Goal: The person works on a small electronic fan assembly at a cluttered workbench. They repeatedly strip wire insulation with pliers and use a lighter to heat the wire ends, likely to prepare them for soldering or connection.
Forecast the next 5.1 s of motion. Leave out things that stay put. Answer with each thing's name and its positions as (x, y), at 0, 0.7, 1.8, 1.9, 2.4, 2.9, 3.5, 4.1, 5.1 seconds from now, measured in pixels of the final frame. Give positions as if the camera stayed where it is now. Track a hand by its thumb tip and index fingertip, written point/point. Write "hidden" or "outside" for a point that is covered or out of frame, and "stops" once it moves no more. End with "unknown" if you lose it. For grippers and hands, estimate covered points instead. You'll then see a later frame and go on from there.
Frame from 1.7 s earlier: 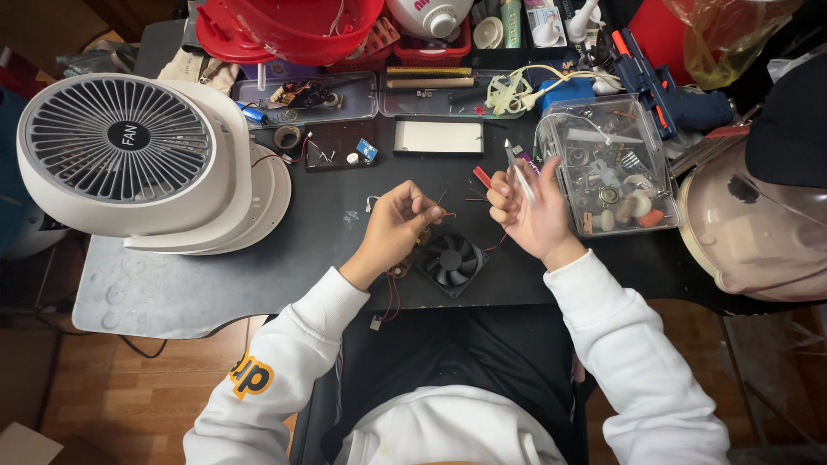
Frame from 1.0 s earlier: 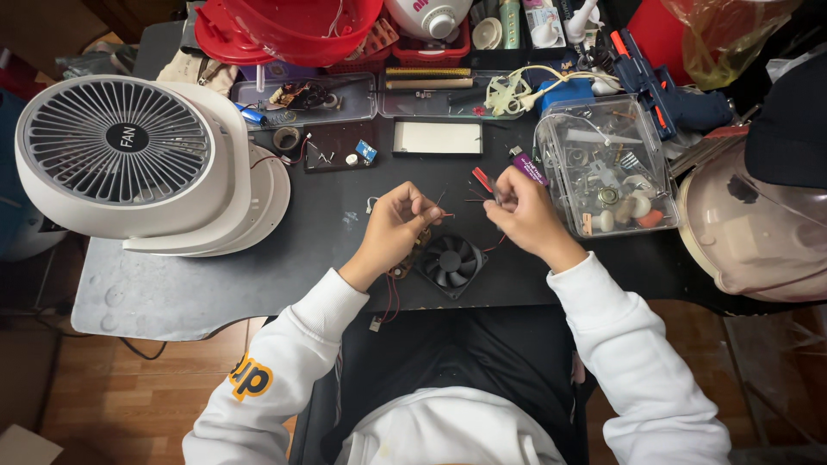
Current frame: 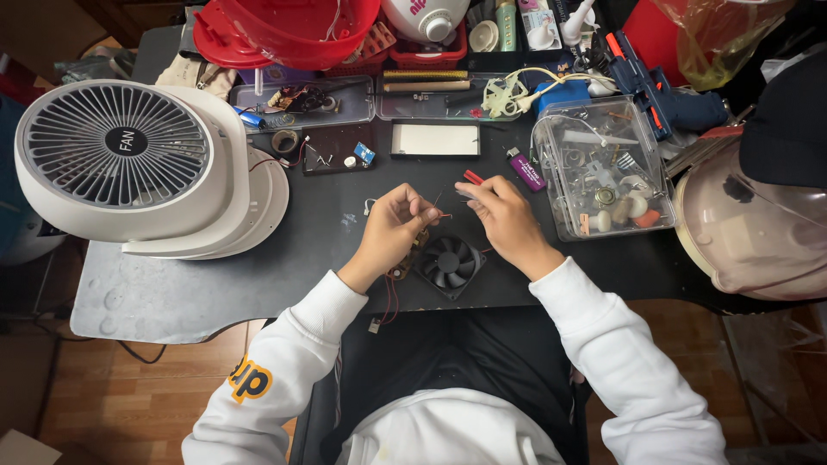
small metal pliers: (481, 198) (468, 204) (462, 204) (462, 204) (460, 204) (456, 204) (475, 207) (460, 226) (460, 226)
purple lighter: (526, 171) (526, 171) (526, 171) (526, 171) (526, 171) (526, 171) (526, 171) (517, 167) (480, 211)
left hand: (439, 211)/(422, 217) (440, 211)/(423, 218) (439, 217)/(424, 223) (439, 216)/(424, 223) (440, 218)/(427, 225) (443, 220)/(428, 224) (433, 212)/(420, 216) (436, 213)/(422, 216) (437, 210)/(439, 196)
right hand: (470, 199)/(459, 188) (466, 206)/(476, 229) (465, 204)/(467, 230) (464, 205)/(466, 231) (466, 200)/(468, 227) (465, 198)/(471, 225) (473, 209)/(478, 219) (519, 189)/(519, 176) (463, 212)/(475, 217)

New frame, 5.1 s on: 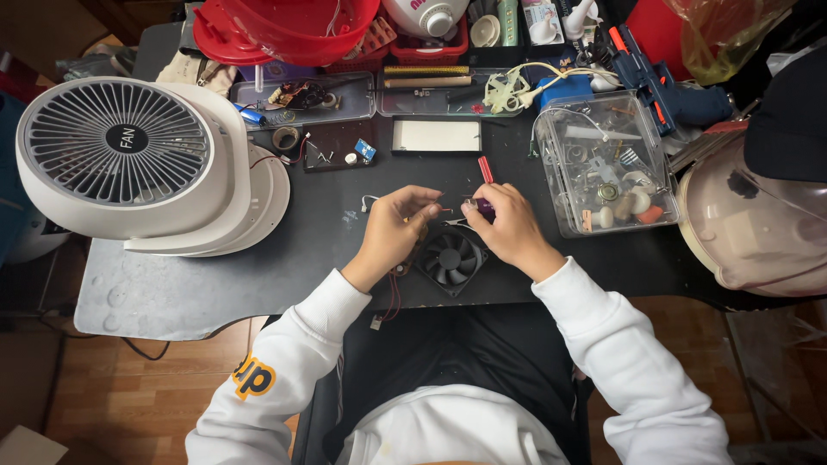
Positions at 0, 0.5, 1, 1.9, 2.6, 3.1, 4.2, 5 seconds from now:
purple lighter: (482, 207) (481, 201) (475, 202) (491, 184) (492, 202) (481, 201) (479, 204) (518, 174)
left hand: (438, 206)/(440, 192) (441, 211)/(428, 210) (439, 214)/(418, 214) (444, 211)/(422, 212) stops
right hand: (464, 207)/(477, 213) (467, 211)/(476, 203) (463, 211)/(469, 203) (487, 196)/(493, 172) (473, 208)/(489, 200) (470, 215)/(482, 204) (466, 216)/(476, 201) (518, 192)/(519, 184)

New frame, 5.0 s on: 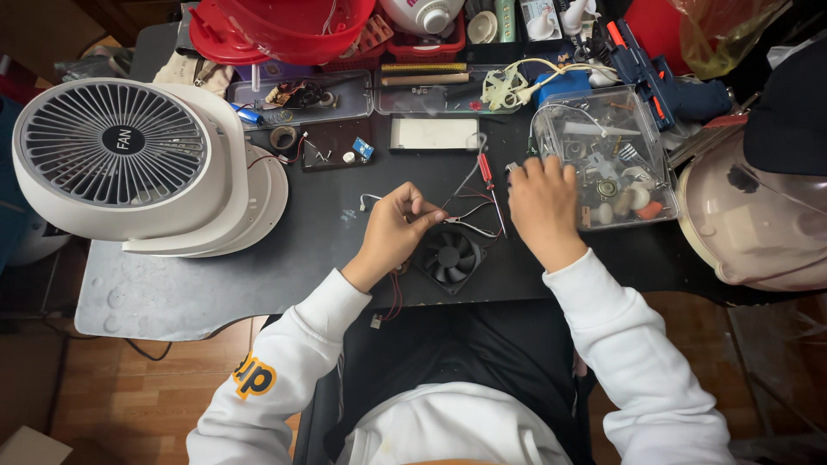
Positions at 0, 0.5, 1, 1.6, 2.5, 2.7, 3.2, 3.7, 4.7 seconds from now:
small metal pliers: (469, 220) (467, 219) (500, 198) (467, 202) (466, 201) (465, 202) (465, 202) (463, 199) (463, 194)
right hand: (517, 189)/(518, 181) (477, 235)/(481, 224) (490, 181)/(478, 196) (468, 210)/(481, 220) (470, 210)/(485, 223) (469, 209)/(483, 224) (469, 203)/(477, 221) (471, 203)/(469, 216) (474, 199)/(470, 216)

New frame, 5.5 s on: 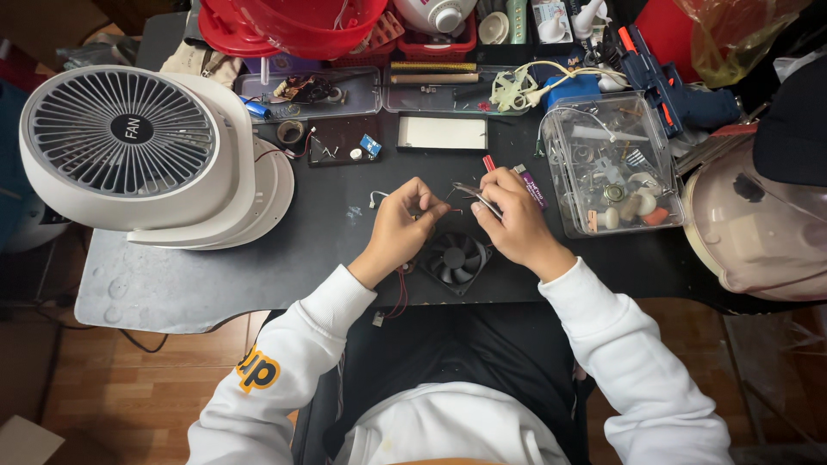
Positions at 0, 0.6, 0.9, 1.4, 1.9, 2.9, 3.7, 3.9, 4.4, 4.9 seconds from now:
small metal pliers: (479, 196) (472, 197) (474, 195) (474, 198) (472, 196) (526, 163) (618, 148) (624, 142) (620, 159) (620, 143)
right hand: (476, 204)/(492, 217) (473, 203)/(489, 220) (474, 199)/(490, 221) (474, 199)/(481, 222) (475, 197)/(477, 216) (527, 164)/(519, 184) (612, 152)/(622, 177) (611, 142)/(617, 158) (599, 153)/(628, 192) (614, 136)/(619, 177)

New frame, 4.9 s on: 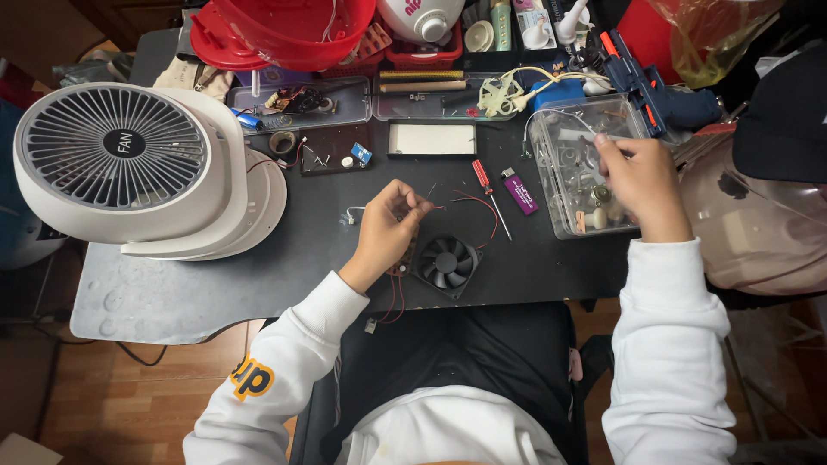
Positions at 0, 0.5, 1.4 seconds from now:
small metal pliers: (605, 145) (567, 146) (564, 150)
left hand: (426, 205)/(411, 211) (431, 204)/(416, 206) (434, 210)/(422, 197)
right hand: (599, 138)/(605, 178) (577, 149)/(578, 162) (455, 224)/(454, 211)

